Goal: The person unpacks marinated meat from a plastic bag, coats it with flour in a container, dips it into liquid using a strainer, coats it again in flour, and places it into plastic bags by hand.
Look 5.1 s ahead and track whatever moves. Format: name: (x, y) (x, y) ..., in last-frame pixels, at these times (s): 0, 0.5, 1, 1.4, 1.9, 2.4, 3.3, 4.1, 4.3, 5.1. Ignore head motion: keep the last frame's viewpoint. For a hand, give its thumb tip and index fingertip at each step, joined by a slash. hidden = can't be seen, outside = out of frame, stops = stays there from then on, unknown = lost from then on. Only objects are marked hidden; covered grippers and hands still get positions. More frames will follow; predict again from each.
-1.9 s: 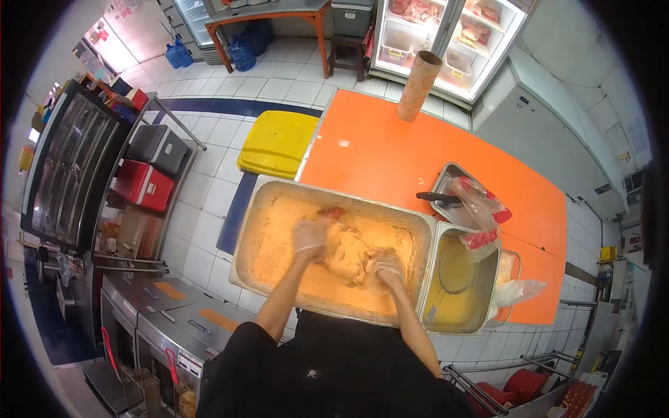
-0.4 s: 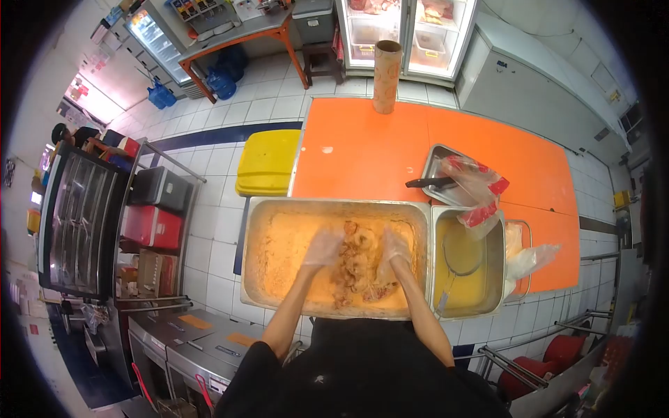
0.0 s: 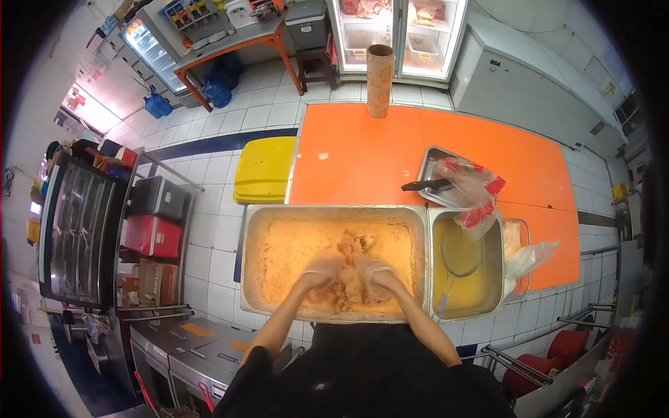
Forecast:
flour-coated meat pieces: (352, 272) (353, 266) (356, 272) (347, 277) (352, 277) (353, 274) (351, 273) (347, 277) (339, 306) (339, 306)
left hand: (340, 263)/(336, 265) (340, 251)/(350, 255) (355, 232)/(358, 245) (328, 273)/(323, 273) (335, 246)/(334, 252) (315, 270)/(314, 273) (350, 255)/(346, 259) (321, 243)/(327, 246) (323, 240)/(338, 240) (340, 249)/(330, 221)
right hand: (358, 260)/(359, 257) (376, 247)/(366, 255) (359, 236)/(357, 239) (376, 280)/(381, 279) (376, 239)/(376, 241) (384, 271)/(392, 272) (362, 252)/(358, 254) (366, 255)/(370, 253) (326, 268)/(330, 267) (339, 274)/(343, 268)

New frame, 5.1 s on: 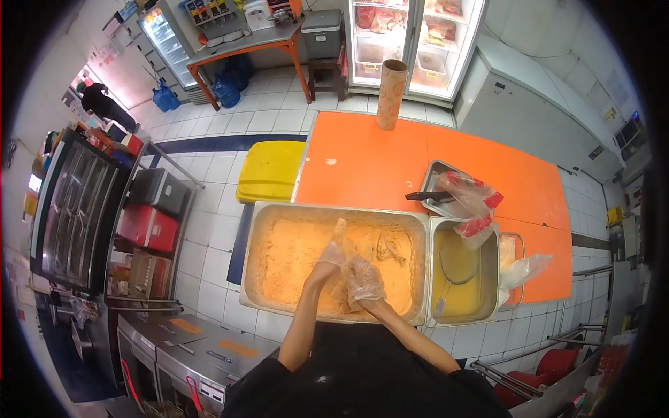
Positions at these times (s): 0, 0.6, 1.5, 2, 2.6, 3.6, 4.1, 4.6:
flour-coated meat pieces: (343, 291) (343, 291) (345, 269) (353, 263) (355, 255) (357, 261) (371, 258) (355, 285)
left hand: (346, 249)/(338, 222) (350, 237)/(343, 223) (332, 255)/(325, 260) (334, 251)/(328, 251) (339, 244)/(330, 247) (343, 280)/(337, 275) (367, 251)/(355, 258) (340, 306)/(322, 306)
right hand: (344, 271)/(348, 267) (344, 280)/(344, 277) (380, 243)/(397, 235) (370, 259)/(371, 259) (374, 260)/(386, 254) (368, 273)/(375, 259) (382, 258)/(386, 243) (368, 297)/(374, 294)

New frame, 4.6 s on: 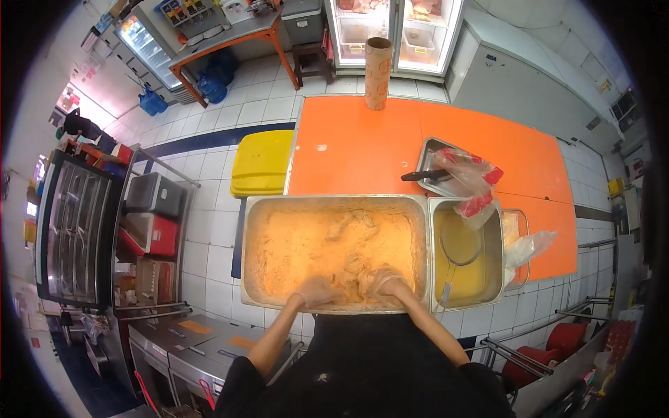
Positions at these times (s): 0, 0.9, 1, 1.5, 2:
flour-coated meat pieces: (353, 277) (362, 267) (363, 265) (351, 257) (317, 254)
left hand: (342, 297)/(323, 299) (349, 276)/(351, 282) (358, 274)/(357, 282) (318, 257)/(329, 262) (313, 259)/(302, 269)
right hand: (370, 284)/(377, 280) (385, 272)/(384, 258) (387, 273)/(382, 258) (362, 264)/(361, 255) (336, 264)/(333, 255)

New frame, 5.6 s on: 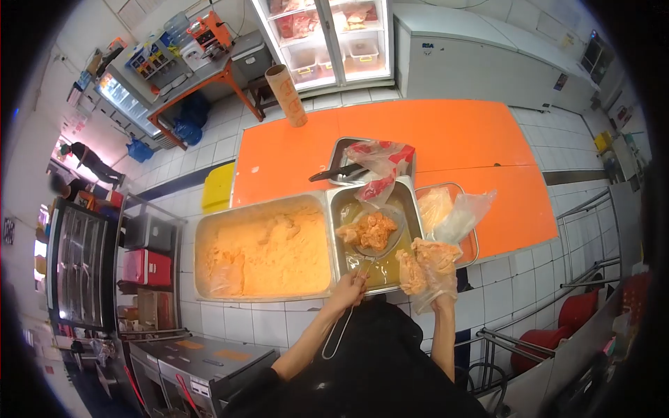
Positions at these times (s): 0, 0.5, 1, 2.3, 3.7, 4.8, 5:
flour-coated meat pieces: (369, 231) (293, 235) (307, 263) stops
metal mesh strainer: (374, 232) (298, 237) (321, 224) (378, 240) (233, 259) (224, 241) (224, 243)
left hand: (365, 275)/(368, 277) (292, 296)/(292, 293) (306, 289)/(306, 284) (361, 283)/(364, 283) (229, 307)/(230, 304) (208, 283)/(209, 279) (207, 283)/(208, 280)

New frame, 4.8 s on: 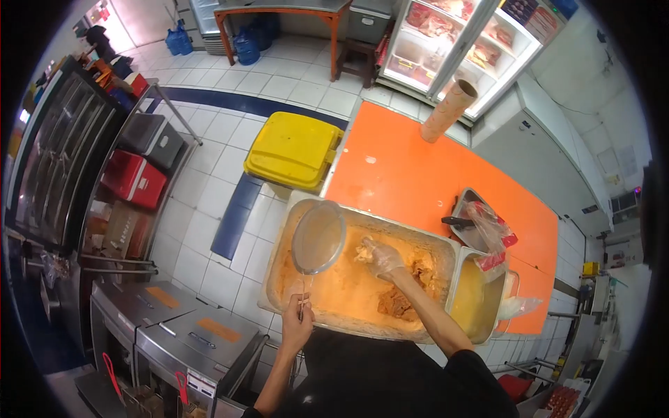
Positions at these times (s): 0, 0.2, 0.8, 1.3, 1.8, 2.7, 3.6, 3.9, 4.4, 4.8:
metal mesh strainer: (319, 238) (319, 241) (408, 264) (454, 303) (458, 296) (399, 276) (468, 298) stops
left hand: (307, 304)/(308, 298) (306, 305)/(307, 299) (400, 334)/(401, 327) (456, 338)/(454, 334) (458, 339)/(457, 335) (406, 356)/(406, 350) (498, 343)/(502, 336) (450, 338)/(453, 321) (304, 284)/(309, 282) (366, 287)/(364, 279)
right hand: (366, 261)/(364, 238) (377, 263)/(375, 239) (447, 290)/(452, 271) (516, 333)/(524, 328) (516, 343)/(524, 336) (519, 327)/(516, 319) (509, 308)/(502, 302) (473, 284)/(464, 279) (343, 300)/(353, 283) (341, 265)/(337, 262)

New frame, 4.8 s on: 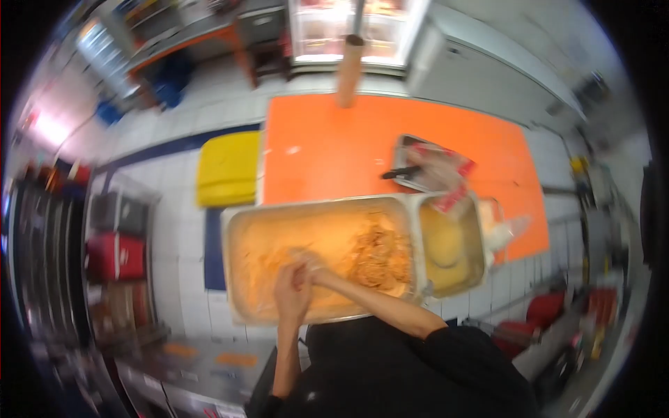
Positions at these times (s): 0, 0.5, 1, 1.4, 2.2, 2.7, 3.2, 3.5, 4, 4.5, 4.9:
plastic bag of orange flour: (487, 216) (487, 216) (484, 217) (484, 216) (522, 205) (545, 186) (550, 233) (567, 242) (550, 248) (542, 241) (526, 241)
left hand: (308, 276)/(304, 268) (334, 271)/(333, 276) (370, 291)/(356, 279) (471, 253)/(468, 241) (513, 215)/(505, 207) (527, 193)/(523, 191) (564, 228)/(561, 230) (575, 223)/(570, 225) (551, 242)/(544, 242) (542, 227)/(537, 228) (521, 228)/(519, 232)
right hand: (289, 262)/(288, 259) (368, 287)/(351, 280) (491, 214)/(492, 213) (491, 207)/(496, 205) (526, 202)/(526, 204) (562, 183)/(562, 186) (554, 235)/(549, 236) (564, 233)/(551, 228) (547, 235)/(537, 232) (542, 224)/(534, 227) (529, 229)/(524, 225)

